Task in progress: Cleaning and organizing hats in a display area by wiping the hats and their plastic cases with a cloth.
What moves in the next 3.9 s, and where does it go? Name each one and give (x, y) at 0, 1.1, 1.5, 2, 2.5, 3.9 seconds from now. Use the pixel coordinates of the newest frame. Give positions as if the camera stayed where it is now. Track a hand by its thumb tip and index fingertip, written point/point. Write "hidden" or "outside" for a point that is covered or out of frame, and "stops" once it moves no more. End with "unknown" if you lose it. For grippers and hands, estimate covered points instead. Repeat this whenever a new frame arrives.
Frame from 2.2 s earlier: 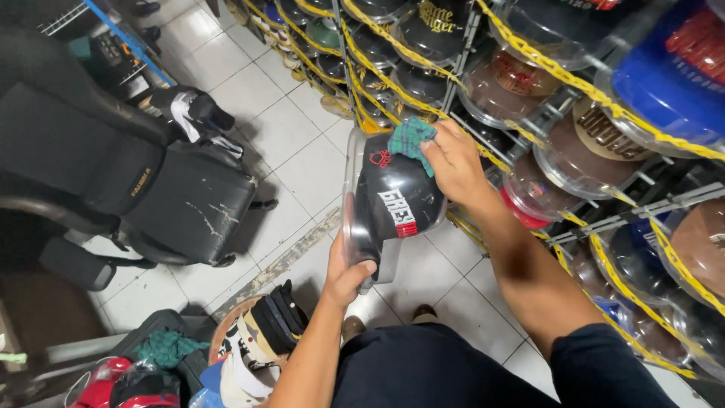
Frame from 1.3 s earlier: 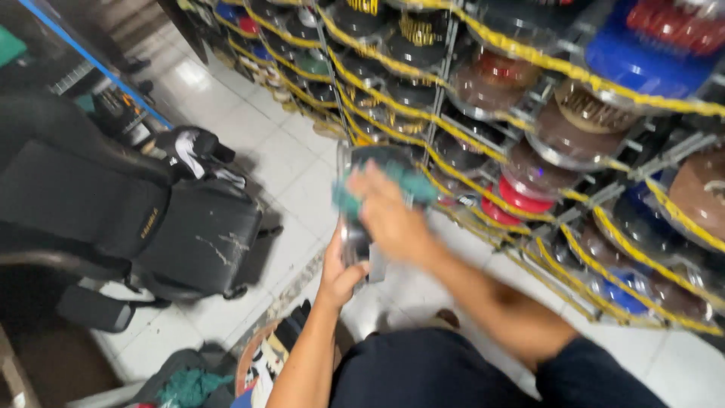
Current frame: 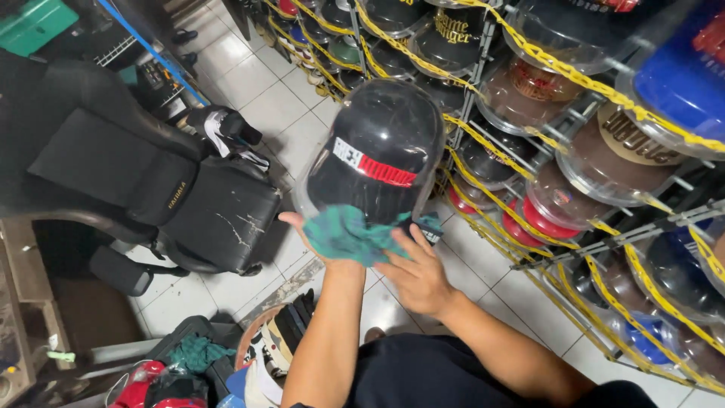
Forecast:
green plaid cloth: (353, 235) (417, 230) (442, 228) (400, 235) (414, 178) (500, 267)
black cap in clear case: (374, 159) (408, 192) (388, 221) (369, 271) (370, 252) (435, 236)
left hand: (289, 214)/(324, 175) (363, 230)/(373, 233) (330, 231)/(337, 227) (302, 225)/(321, 198) (350, 218)/(360, 219) (392, 195)/(401, 199)
right hand: (390, 267)/(377, 264) (446, 249)/(413, 223) (475, 178)/(401, 168) (402, 242)/(402, 236) (412, 200)/(409, 190) (477, 281)/(480, 263)

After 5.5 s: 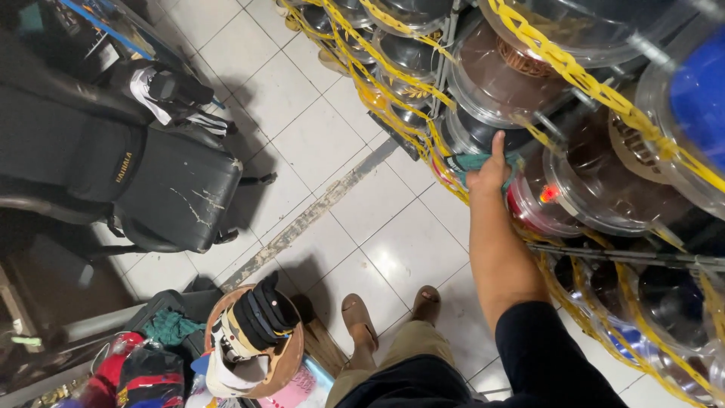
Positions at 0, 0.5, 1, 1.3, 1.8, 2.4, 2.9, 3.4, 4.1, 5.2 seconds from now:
green plaid cloth: (473, 167) (475, 168) (464, 236) (529, 259) (542, 259) (517, 271) (507, 250) (488, 258) (409, 300) (384, 363)
yellow braided cord: (491, 208) (491, 208) (491, 208) (491, 208) (501, 211) (498, 233) (487, 212) (517, 204) stops
right hand: (502, 135)/(500, 158) (508, 135)/(499, 150) (498, 232)/(480, 236) (551, 233)/(551, 236) (577, 241)/(574, 242) (526, 258)/(537, 244) (540, 241)/(535, 240) (474, 252)/(495, 250) (469, 288)/(472, 282) (398, 370)/(409, 352)

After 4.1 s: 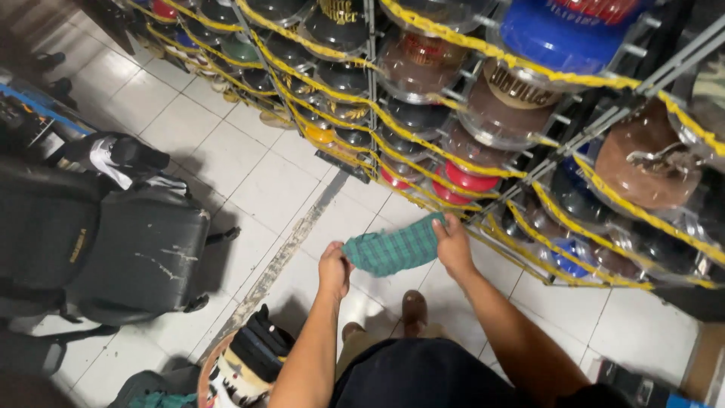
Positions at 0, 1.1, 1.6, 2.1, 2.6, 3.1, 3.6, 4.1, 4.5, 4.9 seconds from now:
green plaid cloth: (393, 247) (388, 291) (386, 262) (384, 279) (393, 292) (467, 279) (468, 305) (472, 287) (470, 268) (433, 203)
red cap in clear case: (470, 178) (470, 178) (470, 178) (470, 178) (470, 178) (470, 178) (463, 179) (449, 192) (428, 233) (375, 230)
left hand: (347, 251)/(346, 248) (390, 301)/(391, 286) (339, 254)/(339, 227) (362, 286)/(359, 276) (406, 263)/(403, 260) (438, 212)/(438, 188) (457, 189)/(449, 188) (420, 203)/(425, 205) (374, 246)/(381, 244) (316, 213)/(326, 200)
right hand: (435, 217)/(436, 216) (402, 290)/(406, 274) (433, 255)/(434, 241) (406, 306)/(419, 293) (414, 286)/(419, 285) (477, 277)/(472, 276) (486, 304)/(481, 304) (491, 298)/(490, 287) (486, 262)/(466, 255) (418, 219)/(413, 221)

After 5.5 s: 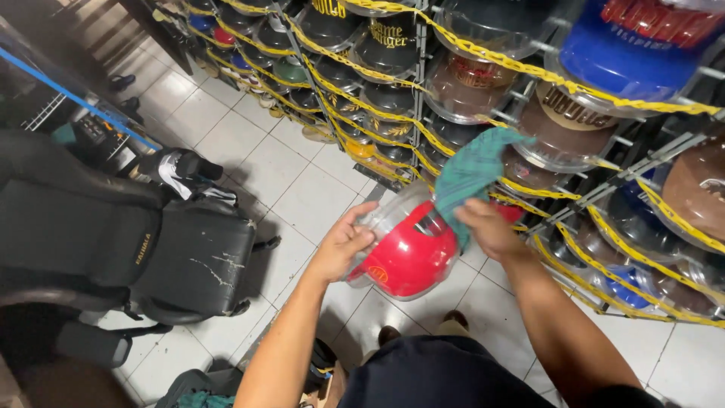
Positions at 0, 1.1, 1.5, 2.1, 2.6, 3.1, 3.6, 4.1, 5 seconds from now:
green plaid cloth: (470, 176) (434, 178) (471, 218) (476, 219) (452, 201) (455, 197) (425, 223) (478, 173) (420, 194)
red cap in clear case: (408, 246) (440, 222) (425, 237) (405, 207) (390, 151) (419, 129) (391, 139) (373, 173) (358, 187)
left hand: (375, 235)/(377, 207) (412, 184)/(405, 197) (396, 176)/(396, 179) (336, 158)/(342, 163) (316, 178)/(323, 170) (337, 187)/(360, 175) (346, 192)/(351, 180) (338, 198)/(336, 180) (375, 208)/(359, 198)
right hand: (455, 210)/(456, 209) (414, 179)/(421, 181) (464, 201)/(456, 193) (471, 196)/(462, 186) (465, 171)/(456, 172) (475, 164)/(461, 158) (439, 192)/(429, 198) (499, 146)/(475, 169) (393, 209)/(400, 208)

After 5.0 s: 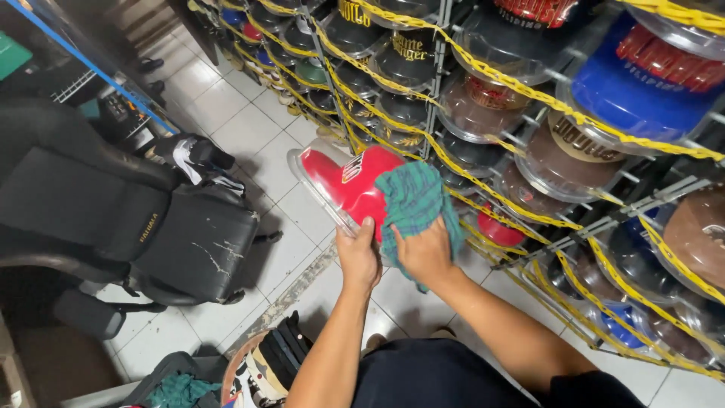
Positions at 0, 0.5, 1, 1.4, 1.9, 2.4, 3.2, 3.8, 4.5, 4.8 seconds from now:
green plaid cloth: (417, 204) (419, 203) (434, 212) (437, 216) (437, 222) (437, 214) (468, 198) (473, 229) (430, 228) (428, 239)
red cap in clear case: (357, 190) (359, 185) (373, 196) (378, 208) (377, 203) (381, 203) (414, 210) (402, 220) (350, 235) (340, 231)
left hand: (372, 213)/(358, 202) (383, 212)/(365, 198) (383, 226)/(370, 203) (377, 230)/(366, 211) (369, 223)/(361, 206) (375, 224)/(365, 210) (396, 225)/(387, 222) (346, 233)/(367, 221) (302, 245)/(320, 233) (301, 249)/(310, 236)
right hand: (389, 216)/(397, 216) (403, 208)/(405, 210) (404, 156)/(405, 163) (411, 182)/(400, 182) (422, 178)/(412, 178) (422, 179)/(421, 183) (456, 198)/(451, 207) (471, 238)/(464, 254) (426, 230)/(418, 235) (418, 255)/(408, 249)

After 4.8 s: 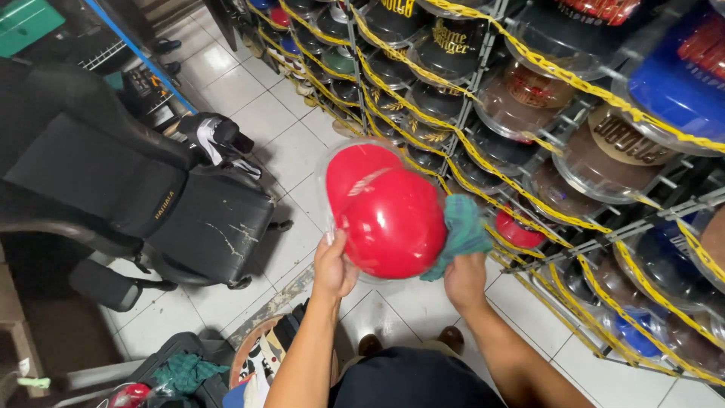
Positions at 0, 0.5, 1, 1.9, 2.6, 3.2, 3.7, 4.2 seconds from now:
green plaid cloth: (462, 230) (440, 228) (456, 196) (453, 203) (454, 299) (475, 185) (449, 122) (439, 184)
red cap in clear case: (383, 213) (401, 227) (430, 236) (426, 259) (416, 221) (448, 260) (430, 217) (434, 233)
left hand: (343, 228)/(351, 216) (392, 252)/(386, 231) (409, 255)/(410, 237) (434, 232)/(423, 177) (362, 196)/(337, 174) (381, 297)/(404, 258) (434, 275)/(412, 224) (437, 283)/(428, 249)
right hand: (451, 245)/(441, 238) (410, 210)/(409, 211) (420, 149)/(408, 140) (435, 179)/(420, 180) (476, 223)/(466, 227) (474, 183)/(468, 185) (469, 160)/(472, 162) (431, 183)/(431, 180)

